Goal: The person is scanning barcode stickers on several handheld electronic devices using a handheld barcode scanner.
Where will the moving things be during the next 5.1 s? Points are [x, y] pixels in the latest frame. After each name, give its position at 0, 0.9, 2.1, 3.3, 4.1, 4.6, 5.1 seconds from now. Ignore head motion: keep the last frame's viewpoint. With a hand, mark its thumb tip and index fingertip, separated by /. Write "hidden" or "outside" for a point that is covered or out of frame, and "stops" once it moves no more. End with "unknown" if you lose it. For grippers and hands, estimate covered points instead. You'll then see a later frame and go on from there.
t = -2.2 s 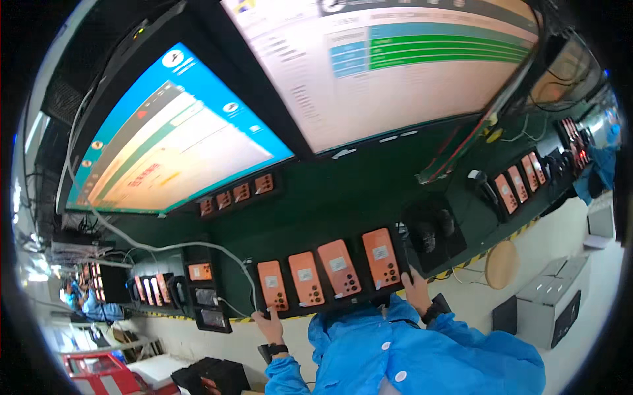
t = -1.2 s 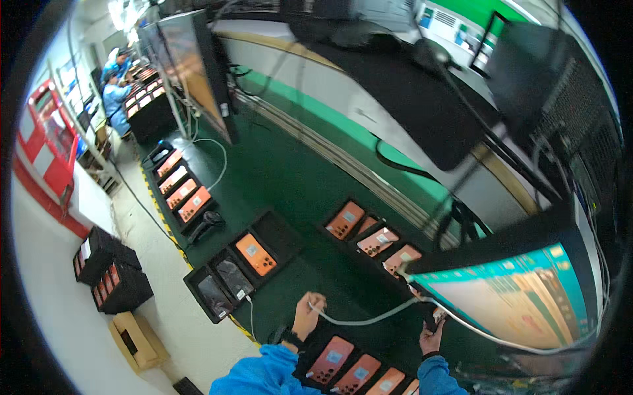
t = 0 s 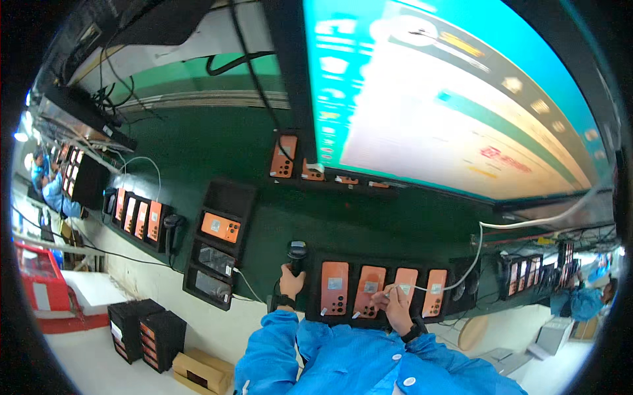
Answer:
white USB cable: [482, 227] [426, 194] [457, 217] [447, 191] stops
black barcode scanner: [297, 257] [312, 298] [294, 263] stops
orange smartphone: [334, 287] [334, 287] [338, 303] [333, 278] stops
black barcode scanner: hidden hidden hidden [453, 294] [443, 307] [433, 280] [433, 282]
left hand: [300, 270]/[288, 264] [314, 315]/[308, 308] [335, 298]/[334, 286] [378, 298]/[380, 294] [397, 301]/[399, 298] [412, 300]/[413, 285] [423, 285]/[417, 273]
right hand: [393, 288]/[386, 293] [346, 281]/[344, 282] [346, 291]/[347, 288] [453, 302]/[445, 304] [444, 312]/[438, 314] [431, 290]/[432, 285] [446, 267]/[447, 266]

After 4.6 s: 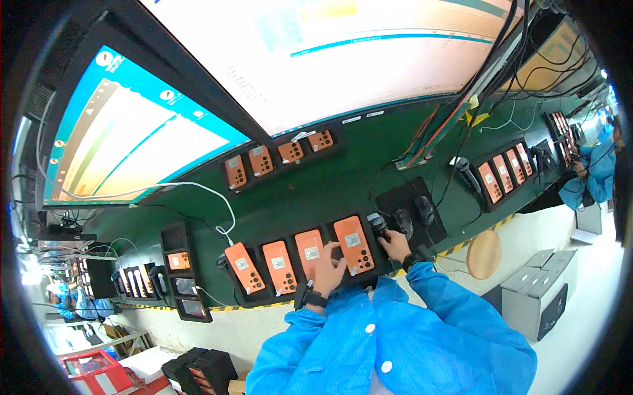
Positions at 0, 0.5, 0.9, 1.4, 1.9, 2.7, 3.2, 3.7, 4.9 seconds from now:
orange smartphone: [354, 245] [356, 246] [358, 251] [360, 258] [357, 239] [330, 244] stops
left hand: [344, 260]/[338, 245] [353, 239]/[342, 229] [359, 247]/[355, 236] [360, 254]/[358, 243] [334, 273]/[330, 264] outside [189, 384]/[188, 383] [165, 359]/[166, 359] [96, 316]/[97, 316]
right hand: [380, 238]/[383, 231] [388, 207]/[388, 205] [359, 226]/[363, 224] [359, 242]/[364, 237] [353, 208]/[358, 203] [275, 339]/[275, 334] [213, 357]/[213, 354] [162, 334]/[163, 331] [157, 262]/[162, 259]

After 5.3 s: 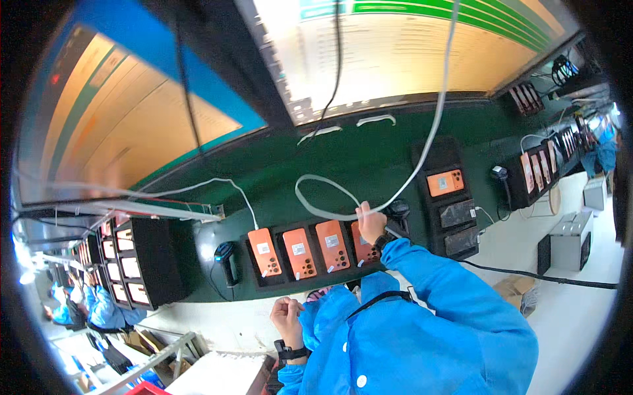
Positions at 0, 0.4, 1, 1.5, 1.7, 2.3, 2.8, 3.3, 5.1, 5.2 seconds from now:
white USB cable: [381, 207] [391, 176] [401, 165] [401, 165] [401, 165] [401, 165] [401, 165] [401, 165] [361, 166] [361, 165]
black barcode scanner: [399, 213] [399, 213] [379, 251] [361, 246] [360, 244] [359, 247] [360, 241] [359, 242] [404, 219] [404, 219]
orange smartphone: [332, 246] [332, 246] [332, 246] [332, 246] [332, 246] [332, 246] [332, 246] [332, 246] [344, 254] [344, 255]
left hand: [291, 300]/[292, 304] [270, 296]/[281, 310] [284, 306]/[299, 319] [281, 326]/[297, 337] [279, 329]/[293, 341] [278, 318]/[290, 330] [280, 318]/[293, 328] [284, 299]/[294, 310] [333, 257]/[332, 248] [333, 257]/[332, 248]
right hand: [357, 209]/[362, 210] [400, 219]/[412, 214] [374, 257]/[382, 253] [358, 254]/[361, 253] [358, 252]/[361, 252] [355, 256]/[359, 255] [355, 251]/[361, 248] [352, 254]/[358, 253] [344, 248]/[343, 243] [343, 248]/[342, 243]

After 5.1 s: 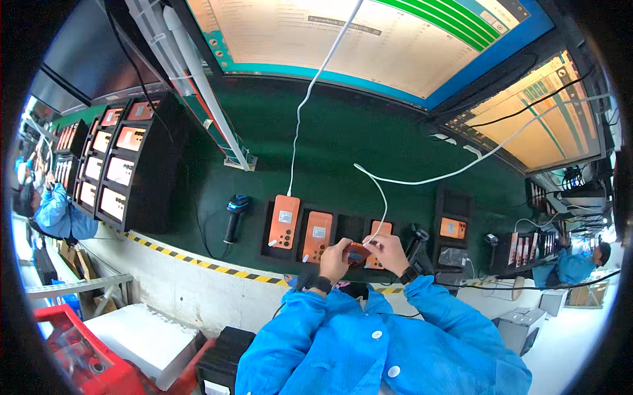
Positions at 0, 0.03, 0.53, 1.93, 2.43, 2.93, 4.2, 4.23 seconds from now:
white USB cable: [435, 179] [436, 177] [422, 164] [415, 164] stops
orange smartphone: [358, 254] [358, 254] [351, 237] [356, 231] stops
white USB cable: [312, 87] [312, 87] [312, 87] [311, 127] [330, 129] [309, 107] [322, 109] [320, 105]
black and blue barcode scanner: [235, 214] [235, 214] [235, 214] [238, 212] [299, 247] [305, 246] [241, 211] [241, 211]
left hand: [347, 253]/[350, 244] [347, 253]/[350, 244] [286, 231]/[270, 217] [238, 224]/[226, 215] [302, 264]/[299, 265] [306, 262]/[302, 266] [315, 246]/[313, 236] [319, 250]/[318, 241]
right hand: [367, 246]/[367, 242] [367, 247]/[367, 242] [361, 214]/[363, 208] [297, 244]/[311, 239] [326, 227]/[328, 233] [325, 229]/[323, 233] [343, 228]/[336, 237] [347, 227]/[336, 236]

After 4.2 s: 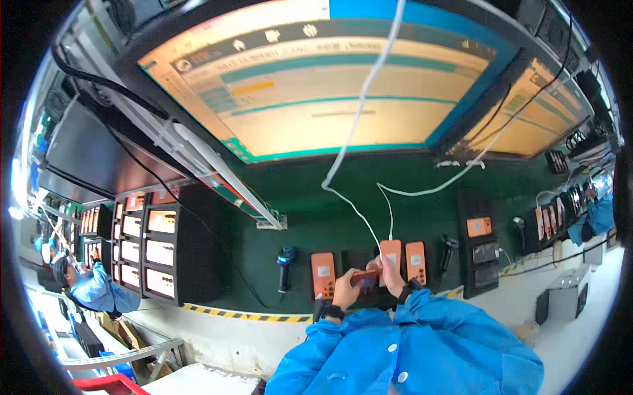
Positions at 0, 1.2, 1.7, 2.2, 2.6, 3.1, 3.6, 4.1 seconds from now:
white USB cable: [336, 166] [253, 187] [316, 168] stops
orange smartphone: [365, 277] [352, 284] [364, 241] stops
left hand: [363, 282]/[361, 274] [352, 286]/[352, 282] [315, 290]/[301, 281] [306, 276]/[295, 274] [348, 314]/[348, 313] [372, 316]/[371, 315] [461, 328]/[458, 327] [507, 306]/[503, 311]
right hand: [383, 255]/[375, 265] [362, 281]/[363, 279] [419, 296]/[429, 289] [422, 267]/[423, 267] [412, 323]/[413, 319] [426, 339]/[425, 337] [413, 388]/[409, 387] [482, 350]/[477, 349]

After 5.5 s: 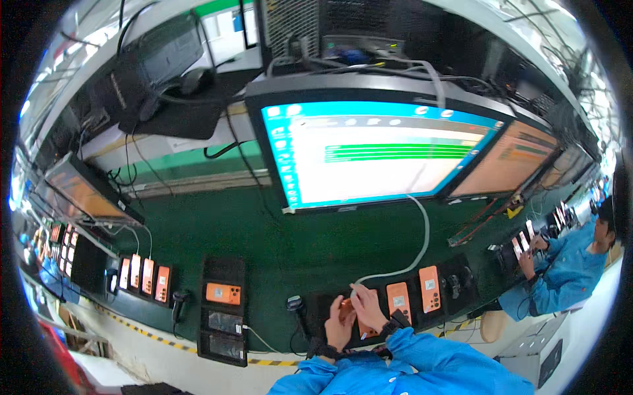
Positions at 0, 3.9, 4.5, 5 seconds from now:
white USB cable: [426, 222] [373, 215] [381, 203] [341, 204]
black barcode scanner: [298, 312] [348, 319] [294, 302] [293, 310]
left hand: [350, 312]/[338, 299] [356, 329]/[347, 328] [304, 309]/[296, 305] [373, 312]/[358, 305]

